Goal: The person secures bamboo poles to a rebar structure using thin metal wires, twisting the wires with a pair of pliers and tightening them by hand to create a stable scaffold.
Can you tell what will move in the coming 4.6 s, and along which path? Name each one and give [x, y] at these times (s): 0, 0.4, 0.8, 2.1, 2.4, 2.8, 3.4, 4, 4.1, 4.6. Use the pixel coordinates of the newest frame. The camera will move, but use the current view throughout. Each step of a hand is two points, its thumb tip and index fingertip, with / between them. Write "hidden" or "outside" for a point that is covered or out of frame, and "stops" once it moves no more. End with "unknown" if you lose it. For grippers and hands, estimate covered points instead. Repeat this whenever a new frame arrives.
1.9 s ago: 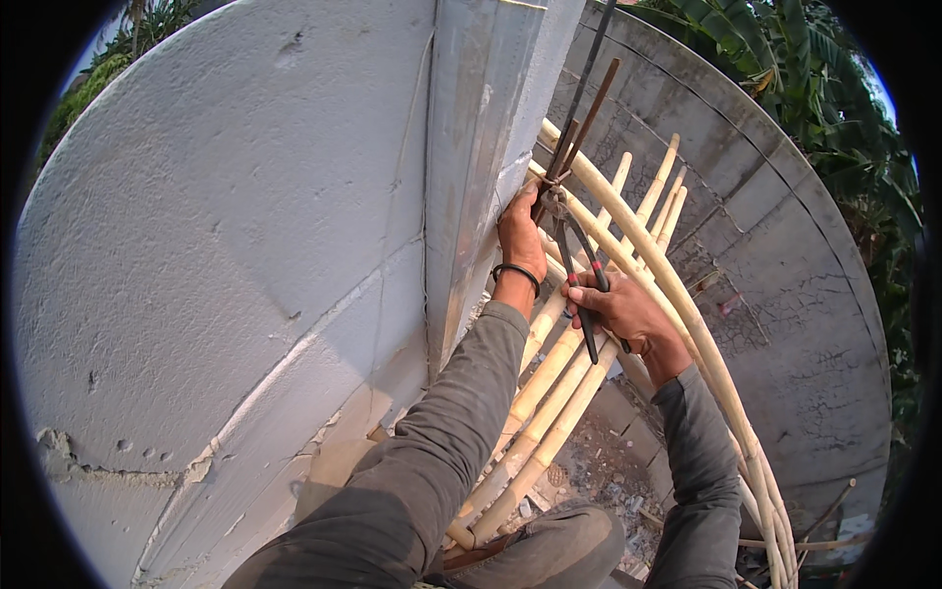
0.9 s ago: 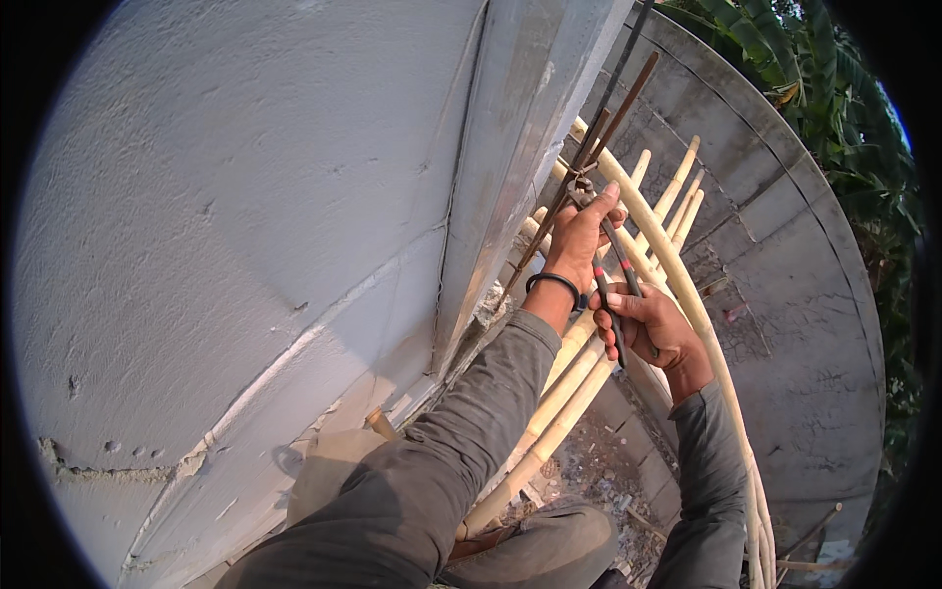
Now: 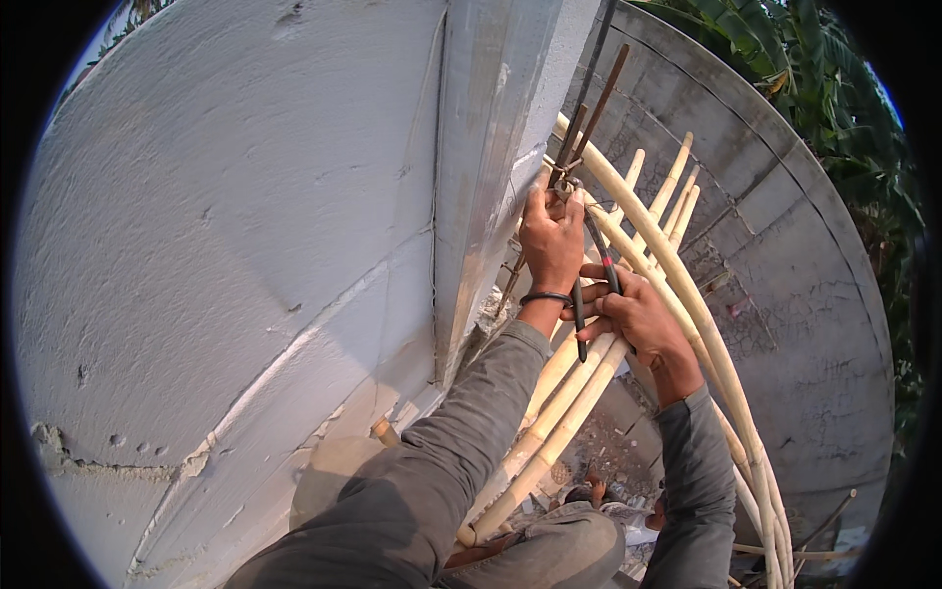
black pincer pliers with red-marked handles: [593, 265] [599, 258] [602, 276] [505, 455] stops
left hand: [574, 191]/[546, 179] [568, 187]/[553, 177] [551, 180]/[550, 182] [547, 173]/[549, 173] [544, 172]/[544, 174] [549, 178]/[549, 183] [543, 177]/[544, 183] [549, 187]/[544, 190] stops
right hand: [603, 302]/[582, 273] [607, 288]/[593, 265] [608, 313]/[585, 276] [626, 239]/[603, 230] [564, 185]/[559, 187] [577, 174]/[575, 169] [578, 174]/[577, 168] [574, 181]/[575, 182] [567, 177]/[569, 181] [575, 172]/[572, 177]

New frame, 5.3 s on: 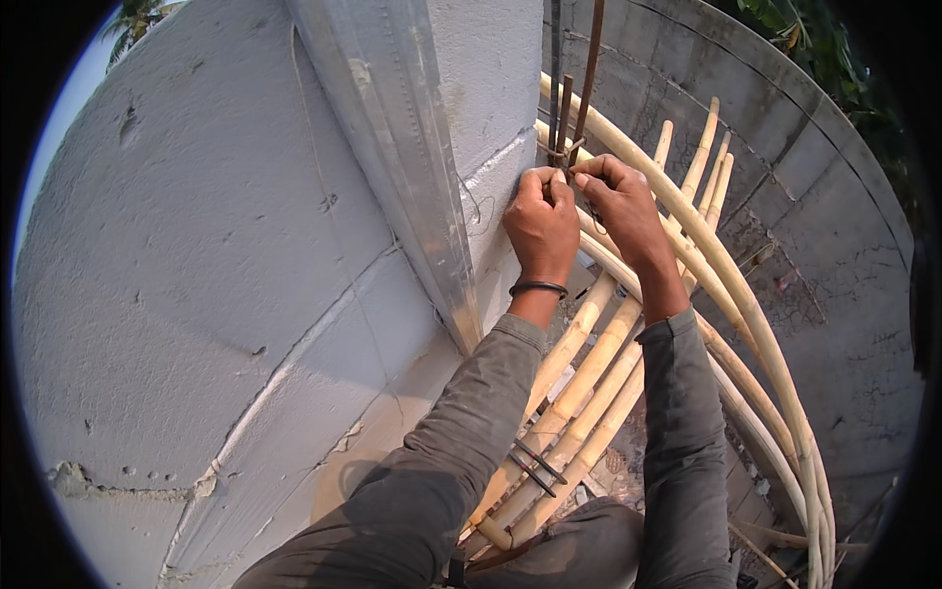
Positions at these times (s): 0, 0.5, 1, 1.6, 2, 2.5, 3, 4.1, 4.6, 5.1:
black pincer pliers with red-marked handles: [531, 462] [531, 462] [531, 462] [531, 462] [531, 462] [519, 450] [597, 374] [640, 195] [630, 216] [628, 216]
left hand: [559, 176]/[555, 182] [552, 169]/[559, 166] [556, 170]/[554, 158] [559, 165]/[556, 157] [558, 166]/[555, 160] [559, 158]/[561, 149] [552, 165]/[555, 159] [554, 167]/[559, 165] [543, 166]/[564, 181] [542, 167]/[563, 199]
right hand: [579, 179]/[575, 178] [579, 186]/[581, 179] [582, 187]/[581, 180] [584, 167]/[585, 164] [625, 162]/[614, 162] [531, 474]/[525, 445] [583, 393]/[590, 382] [667, 216]/[668, 165] [645, 237]/[669, 185] [652, 232]/[660, 189]

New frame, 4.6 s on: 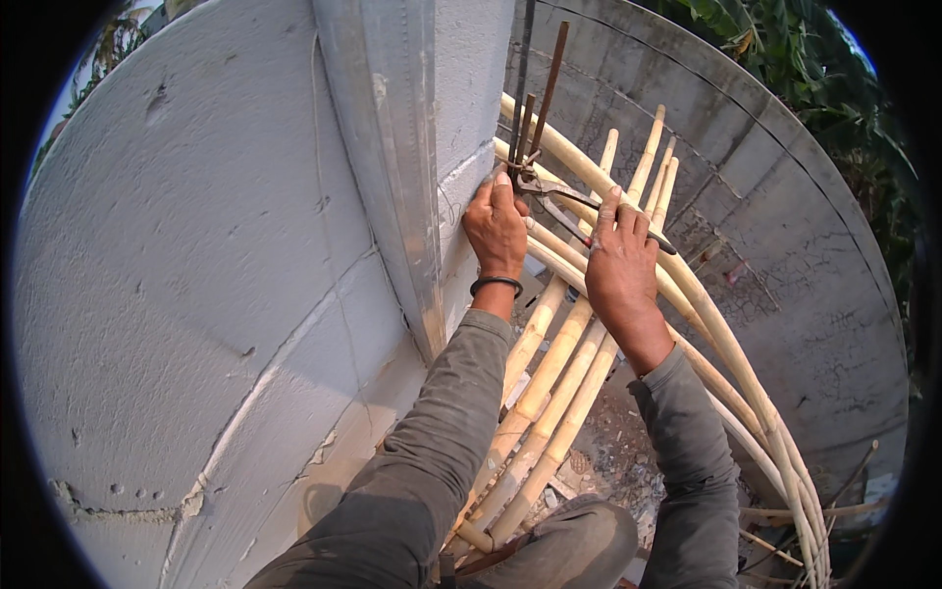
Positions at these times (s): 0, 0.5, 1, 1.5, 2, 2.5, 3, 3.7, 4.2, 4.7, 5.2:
black pincer pliers with red-marked handles: [583, 216] [582, 216] [577, 239] [578, 233] [580, 215] [574, 221] [575, 237] [581, 236] [593, 213] [581, 239] [590, 270]
left hand: [500, 176]/[518, 189] [499, 176]/[518, 206] [498, 178]/[517, 200] [538, 175]/[553, 179] [549, 169]/[565, 162] [563, 188]/[554, 174] [577, 187]/[553, 196] [567, 191]/[562, 184] [569, 171]/[570, 177] [556, 169]/[565, 176] [577, 206]/[582, 212]
right hand: [596, 237]/[617, 189] [603, 232]/[609, 192] [578, 257]/[582, 261] [580, 247]/[573, 259] [610, 230]/[610, 197] [593, 242]/[595, 229] [579, 264]/[574, 267] [584, 248]/[584, 254] [622, 239]/[622, 190] [593, 265]/[582, 270] [599, 313]/[594, 291]

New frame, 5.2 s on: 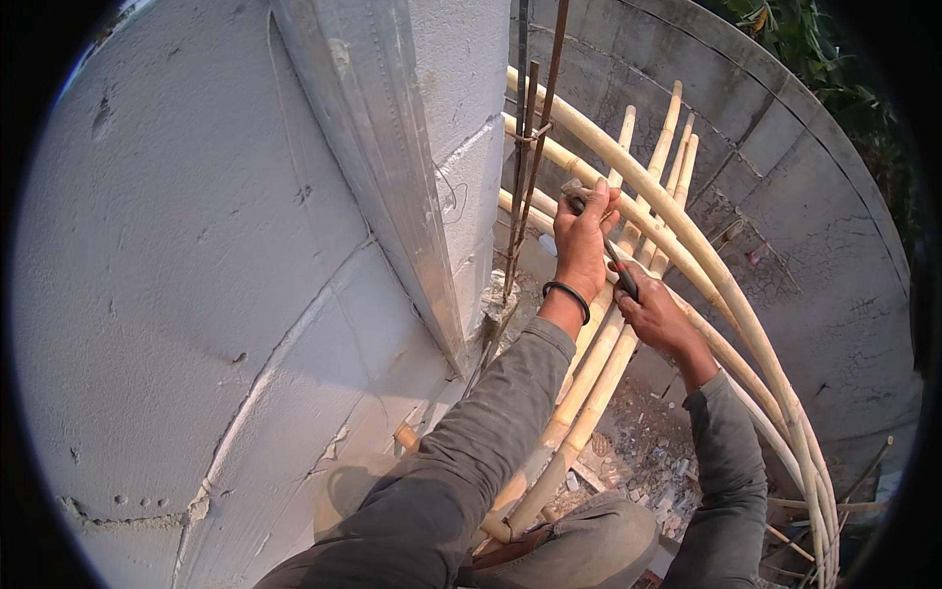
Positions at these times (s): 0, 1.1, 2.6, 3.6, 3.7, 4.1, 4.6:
black pincer pliers with red-marked handles: [611, 253] [524, 430] stops
thin metal tie wire: hidden [595, 334] [580, 291] [567, 317] [564, 321] [549, 332] [519, 278]
left hand: [596, 184]/[601, 191] [590, 338]/[585, 330] [582, 285]/[575, 287] [495, 293]/[492, 293] [498, 282]/[494, 275] [503, 272]/[500, 265] [504, 281]/[499, 270]
right hand: [622, 298]/[616, 275] [536, 454]/[544, 425] [583, 297]/[577, 293] [580, 317]/[576, 322] [576, 322]/[572, 327] [563, 333]/[558, 342] [531, 278]/[528, 279]

